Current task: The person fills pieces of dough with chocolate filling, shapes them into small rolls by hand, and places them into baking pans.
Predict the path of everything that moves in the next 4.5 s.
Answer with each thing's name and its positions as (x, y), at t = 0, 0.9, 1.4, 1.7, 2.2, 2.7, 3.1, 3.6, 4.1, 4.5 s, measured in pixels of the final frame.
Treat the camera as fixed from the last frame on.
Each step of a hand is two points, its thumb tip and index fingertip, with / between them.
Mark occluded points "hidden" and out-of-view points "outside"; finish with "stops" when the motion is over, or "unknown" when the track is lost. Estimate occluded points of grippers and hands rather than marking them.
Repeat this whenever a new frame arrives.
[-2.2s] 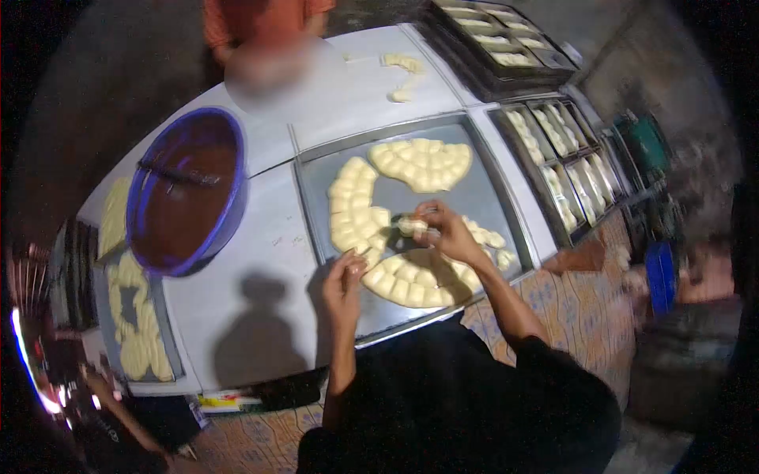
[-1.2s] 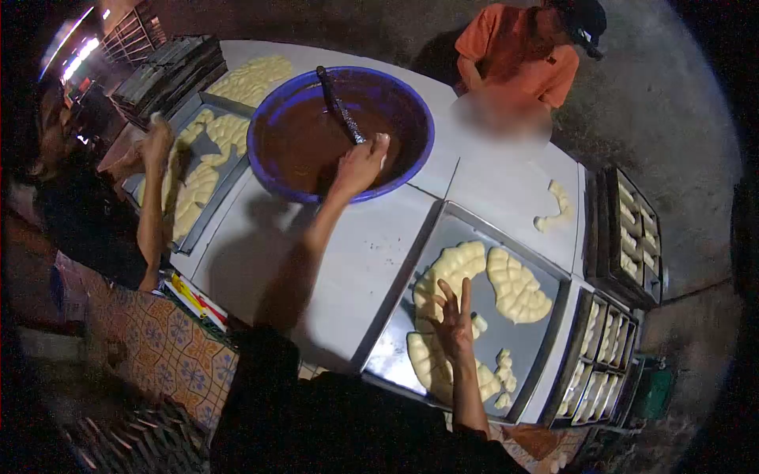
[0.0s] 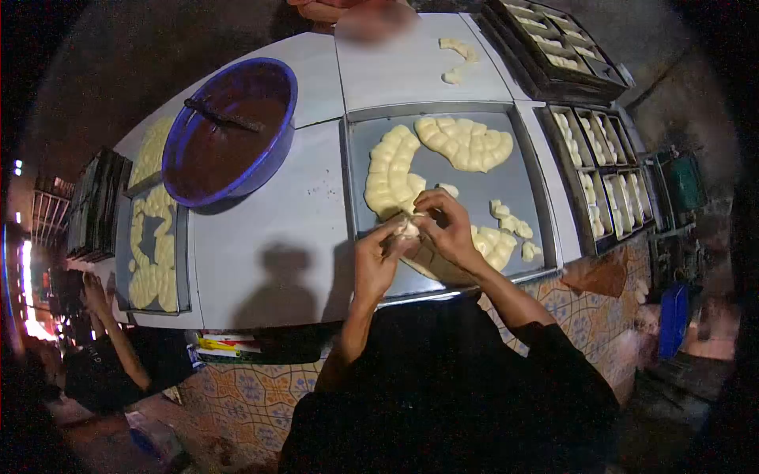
small dough piece: (408, 229) (464, 209) stops
small dough piece: hidden hidden (459, 188) (402, 212) (382, 208) (260, 141) (294, 147) (385, 218) (430, 234) (469, 197)
left hand: (404, 237)/(405, 224) (397, 218)/(400, 209) (427, 220)/(422, 200) (398, 217)/(394, 213) (361, 208)/(374, 200) (264, 127)/(283, 149) (237, 129)/(298, 132) (376, 224)/(371, 205) (426, 241)/(419, 236) (387, 232)/(381, 222)
right hand: (418, 219)/(416, 207) (470, 209)/(465, 197) (464, 192)/(454, 179) (408, 198)/(395, 193) (359, 214)/(355, 209) (381, 189)/(376, 151) (370, 167)/(358, 161) (390, 223)/(381, 209) (435, 230)/(433, 213) (473, 207)/(462, 190)

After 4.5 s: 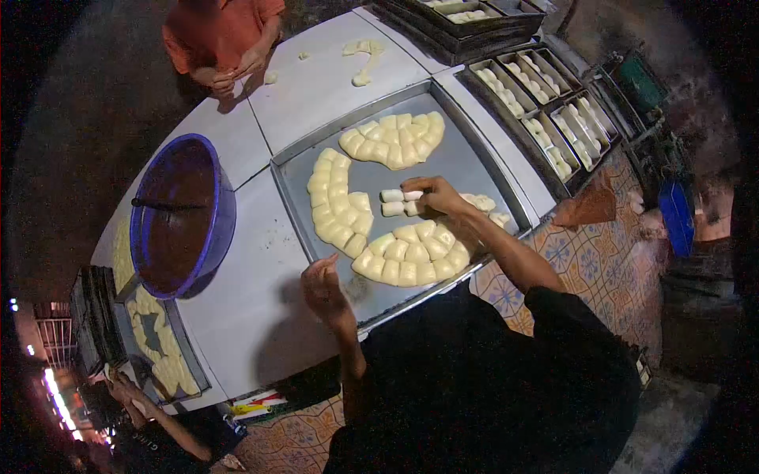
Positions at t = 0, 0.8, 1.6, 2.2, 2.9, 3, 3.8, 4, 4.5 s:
small dough roll: (391, 196) (446, 160) hidden hidden hidden hidden hidden hidden hidden
small dough roll: (393, 209) (439, 168) hidden hidden hidden hidden hidden hidden hidden
small dough piece: (414, 209) (450, 186) hidden hidden hidden hidden hidden hidden hidden
small dough piece: (413, 194) (462, 177) hidden hidden hidden hidden hidden hidden hidden
small dough piece: hidden hidden hidden hidden hidden hidden (391, 222) (362, 253) (310, 236)
left hand: (334, 268)/(327, 260) (395, 243)/(390, 238) (490, 161)/(486, 158) (499, 171)/(494, 172) (519, 144)/(487, 135) (465, 158)/(431, 157) (391, 249)/(359, 224) (365, 259)/(352, 249) (245, 296)/(290, 233)
right hand: (420, 203)/(404, 191) (453, 149)/(436, 149) (600, 124)/(598, 109) (553, 73)/(552, 71) (508, 125)/(480, 121) (505, 159)/(470, 165) (396, 233)/(380, 211) (361, 248)/(350, 235) (324, 258)/(308, 219)

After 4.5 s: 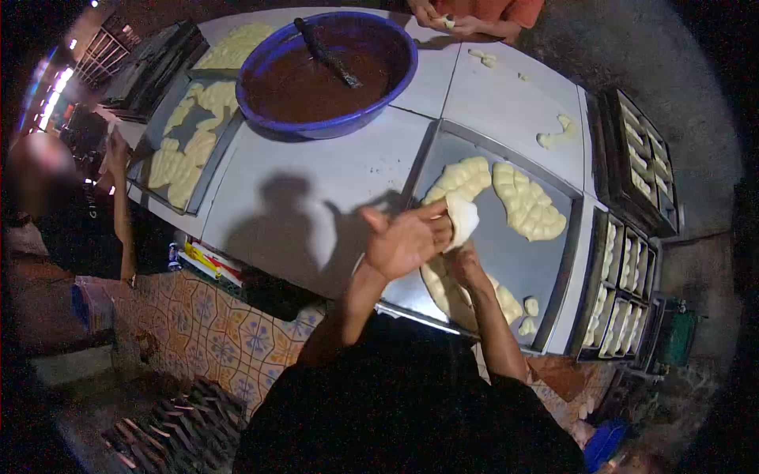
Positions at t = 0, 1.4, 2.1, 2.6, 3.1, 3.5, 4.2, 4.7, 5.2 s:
small dough piece: (461, 220) (462, 260) (495, 250) stops
small dough piece: (531, 307) (531, 307) (531, 307) (520, 275) (448, 244) (368, 82) (434, 196) (448, 260) (495, 254)
left hand: (362, 202)/(451, 203) (466, 261)/(466, 263) (459, 258)/(455, 228) (464, 257)/(469, 252) (429, 231)/(439, 229) (366, 56)/(364, 73) (409, 169)/(427, 184) (446, 248)/(445, 251) (466, 263)/(470, 237)
right hand: (459, 248)/(452, 199) (469, 269)/(473, 257) (499, 268)/(502, 245) (512, 281)/(523, 267) (437, 247)/(428, 223) (457, 212)/(456, 169) (441, 206)/(445, 193) (449, 261)/(451, 245) (496, 261)/(498, 244)

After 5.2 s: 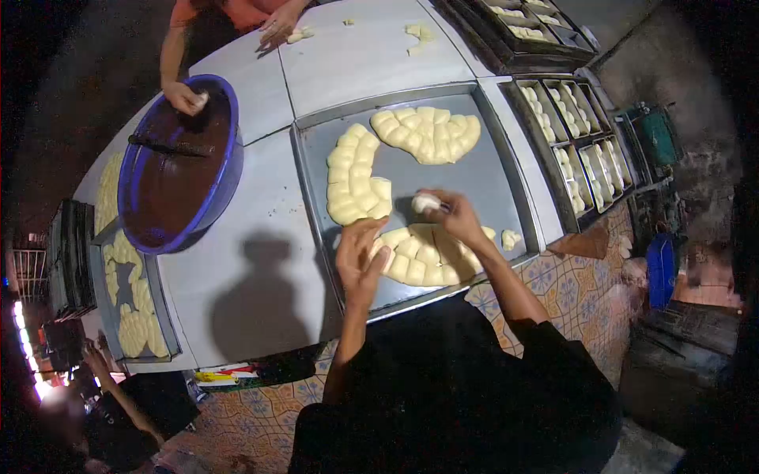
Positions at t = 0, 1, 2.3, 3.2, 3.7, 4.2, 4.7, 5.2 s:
small dough piece: (510, 239) (455, 231) hidden (401, 248) (450, 207) (447, 201) stops
small dough piece: hidden hidden hidden hidden hidden (475, 220) (401, 237) (365, 228)
left hand: (388, 247)/(374, 221) (404, 246)/(404, 232) (208, 149)/(216, 164) (393, 241)/(396, 239) (416, 247)/(403, 222) (369, 240)/(368, 233) (365, 228)/(381, 212) (369, 245)/(366, 233)
right hand: (427, 212)/(419, 195) (458, 242)/(454, 223) (339, 193)/(335, 170) (402, 253)/(396, 240) (454, 221)/(444, 199) (474, 222)/(479, 213) (410, 239)/(409, 202) (364, 233)/(350, 217)

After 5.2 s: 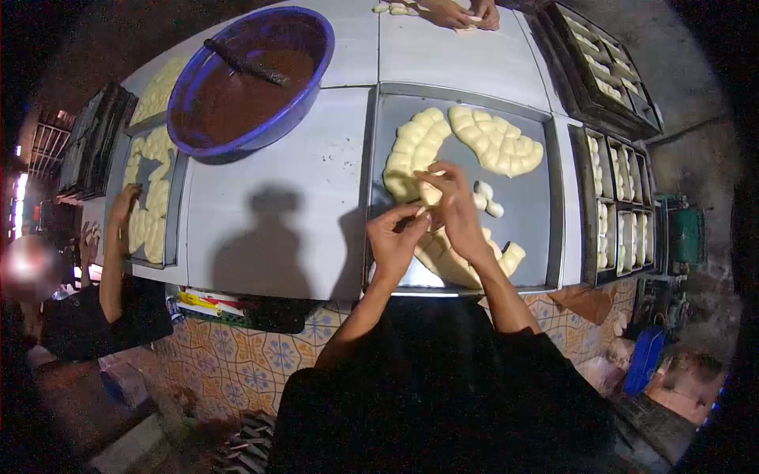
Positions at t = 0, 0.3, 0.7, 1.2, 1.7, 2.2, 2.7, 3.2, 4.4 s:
small dough piece: (428, 199) (420, 167) (276, 116) (392, 165) (439, 227) (479, 234) (501, 202) hidden hidden
left hand: (422, 218)/(422, 206) (313, 178)/(409, 156) (289, 73)/(292, 105) (383, 160)/(382, 154) (435, 220)/(433, 218) (464, 246)/(462, 199) (369, 217)/(370, 213) (375, 221)/(373, 216) (511, 232)/(505, 233)
right hand: (434, 199)/(419, 182) (416, 214)/(405, 170) (409, 170)/(413, 131) (406, 174)/(405, 165) (438, 231)/(434, 215) (482, 243)/(475, 217) (507, 216)/(502, 198) (475, 201)/(477, 186) (651, 190)/(659, 182)

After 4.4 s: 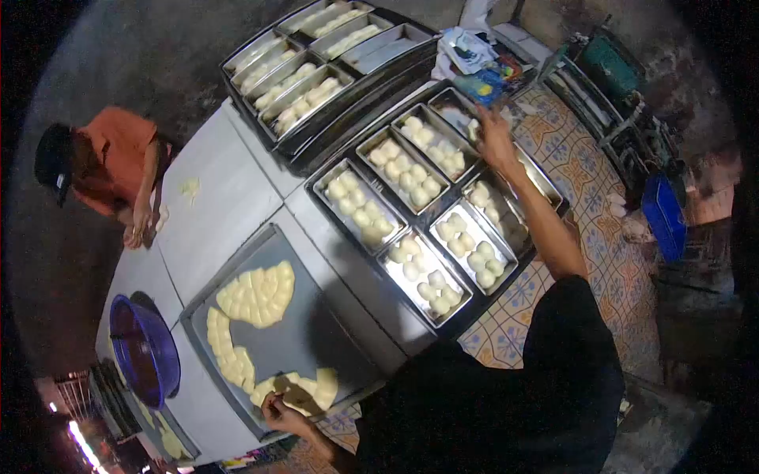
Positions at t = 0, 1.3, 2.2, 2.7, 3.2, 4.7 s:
small dough piece: hidden (256, 403) (158, 365) (224, 383) (262, 394) (272, 353)
left hand: (271, 396)/(273, 394) (245, 424)/(243, 416) (134, 359)/(157, 364) (219, 403)/(209, 387) (244, 405)/(248, 402) (225, 413)/(222, 395)
right hand: (477, 129)/(479, 106) (238, 423)/(235, 414) (206, 403)/(200, 369) (229, 401)/(216, 395) (245, 404)/(243, 393) (235, 415)/(221, 407)

